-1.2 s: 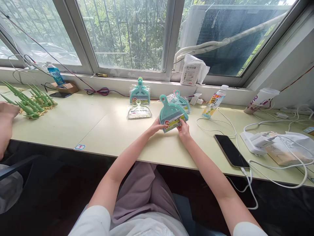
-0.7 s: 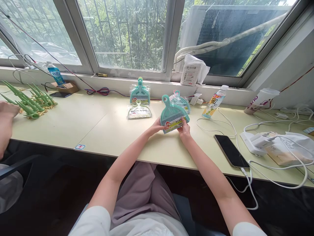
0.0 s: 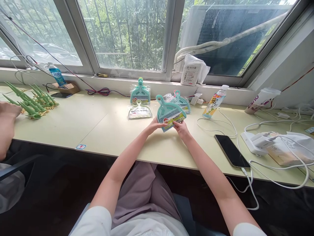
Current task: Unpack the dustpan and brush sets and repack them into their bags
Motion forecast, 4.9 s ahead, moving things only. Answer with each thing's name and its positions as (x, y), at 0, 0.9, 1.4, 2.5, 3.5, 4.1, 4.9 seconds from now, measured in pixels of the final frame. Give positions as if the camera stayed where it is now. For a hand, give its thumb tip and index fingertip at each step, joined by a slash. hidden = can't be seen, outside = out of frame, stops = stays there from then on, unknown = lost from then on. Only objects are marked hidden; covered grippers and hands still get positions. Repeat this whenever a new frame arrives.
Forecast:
left hand: (168, 125)/(167, 116) (165, 121)/(165, 114) (168, 124)/(166, 115) (171, 128)/(173, 123) (167, 120)/(167, 116) (166, 119)/(166, 114) (162, 120)/(161, 112)

